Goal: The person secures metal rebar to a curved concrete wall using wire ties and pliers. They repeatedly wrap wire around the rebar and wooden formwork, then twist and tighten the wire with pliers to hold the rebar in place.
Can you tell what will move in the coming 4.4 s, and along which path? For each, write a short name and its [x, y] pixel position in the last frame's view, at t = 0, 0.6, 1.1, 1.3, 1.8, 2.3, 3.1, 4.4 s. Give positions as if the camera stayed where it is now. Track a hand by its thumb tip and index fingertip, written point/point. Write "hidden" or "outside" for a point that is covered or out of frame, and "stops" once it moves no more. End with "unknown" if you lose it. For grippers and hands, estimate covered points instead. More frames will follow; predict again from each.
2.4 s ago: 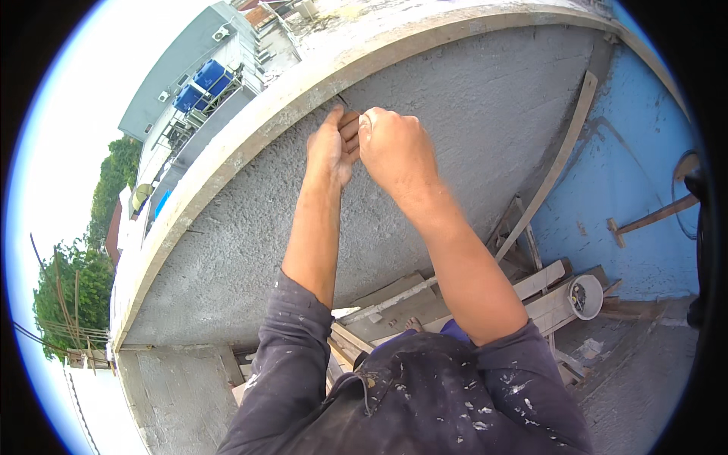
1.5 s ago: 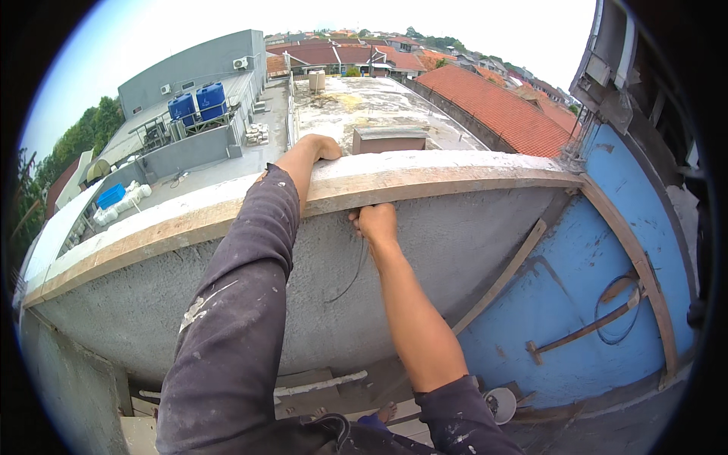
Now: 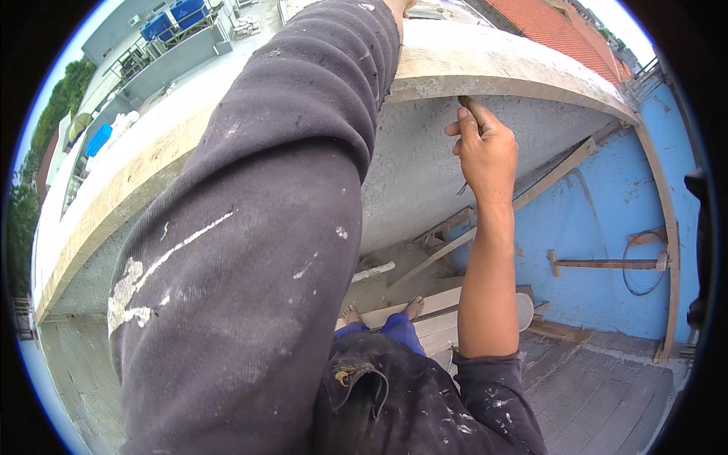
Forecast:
dark tie wire: [464, 182] [466, 98] [465, 106] [464, 96] outside outside [481, 78] [477, 108]
left hand: [424, 13]/[419, 13] [437, 3]/[434, 6] outside/[433, 3] outside/[433, 2] outside/[436, 4] outside [452, 85]/[470, 57] [477, 77]/[480, 68]
right hand: [466, 116]/[461, 114] [461, 101]/[454, 109] [478, 126]/[474, 127] [474, 110]/[471, 109] [480, 105]/[488, 104] [476, 89]/[482, 87] [472, 94]/[479, 98] [480, 87]/[479, 96]

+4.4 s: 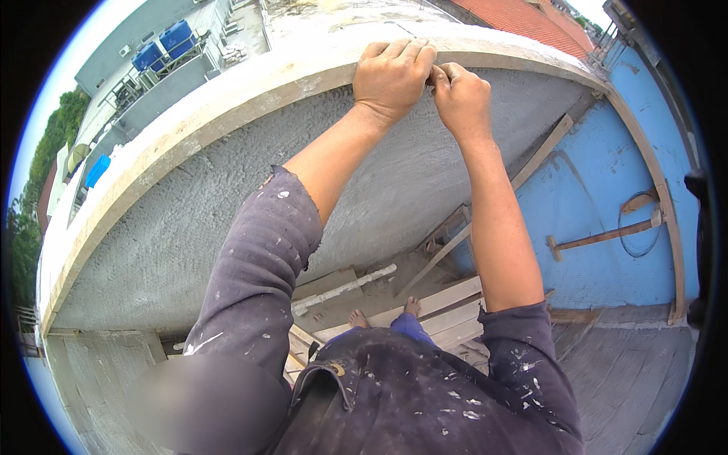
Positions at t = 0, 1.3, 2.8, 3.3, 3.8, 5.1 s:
dark tie wire: [432, 83] [423, 48] [429, 53] stops
left hand: [427, 58]/[428, 51] [550, 362]/[575, 365] [402, 78]/[399, 57] [382, 21]/[365, 20] [377, 27]/[353, 22] [334, 22]/[302, 37]
right hand: [432, 67]/[435, 76] [431, 64]/[422, 66] [406, 64]/[398, 83] [433, 151]/[422, 170] [589, 228]/[579, 232] [673, 210]/[680, 223]

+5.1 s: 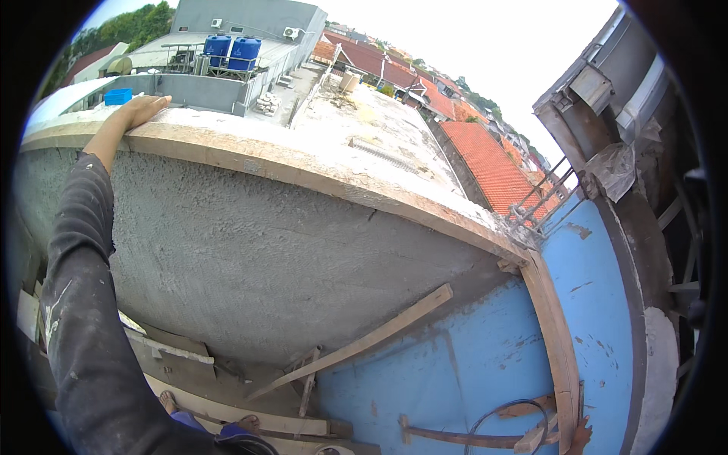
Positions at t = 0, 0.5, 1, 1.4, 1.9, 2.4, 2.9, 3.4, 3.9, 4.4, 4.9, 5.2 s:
steel pincer pliers: hidden hidden hidden [370, 304] [230, 32] [176, 155] [158, 190] [149, 210] [142, 201] [144, 204] [145, 200] [139, 195]
left hand: [169, 98]/[162, 103] [165, 97]/[155, 108] [176, 95]/[171, 104] [186, 97]/[181, 105] [180, 106]/[187, 109] stops
right hand: [584, 415]/[591, 427] [583, 410]/[588, 417] [586, 398]/[577, 406] [386, 336]/[364, 342] [196, 83]/[219, 91] [175, 162]/[190, 181] [148, 211]/[153, 220] [144, 249]/[154, 220] [129, 241]/[145, 216] [128, 238]/[147, 218] [132, 233]/[145, 209] [125, 232]/[144, 213]

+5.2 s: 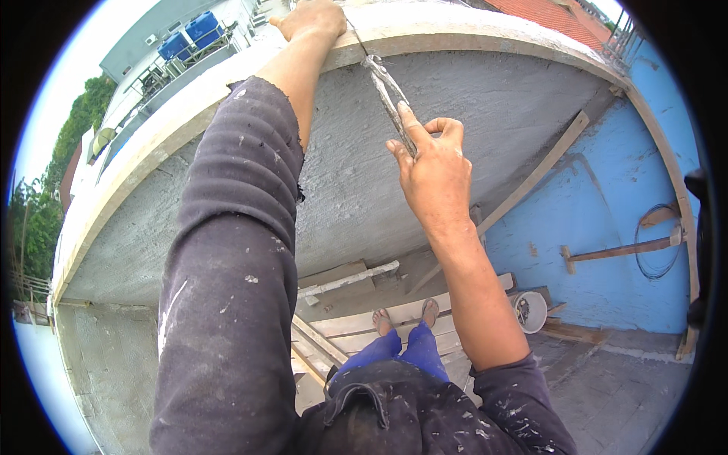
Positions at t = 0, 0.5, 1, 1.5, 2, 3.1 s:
steel pincer pliers: [391, 100] [377, 126] [377, 122] [412, 100] [383, 120] hidden
right hand: [394, 146]/[407, 115] [374, 143]/[362, 142] [367, 145]/[351, 162] [429, 134]/[452, 119] [385, 162]/[381, 159] outside

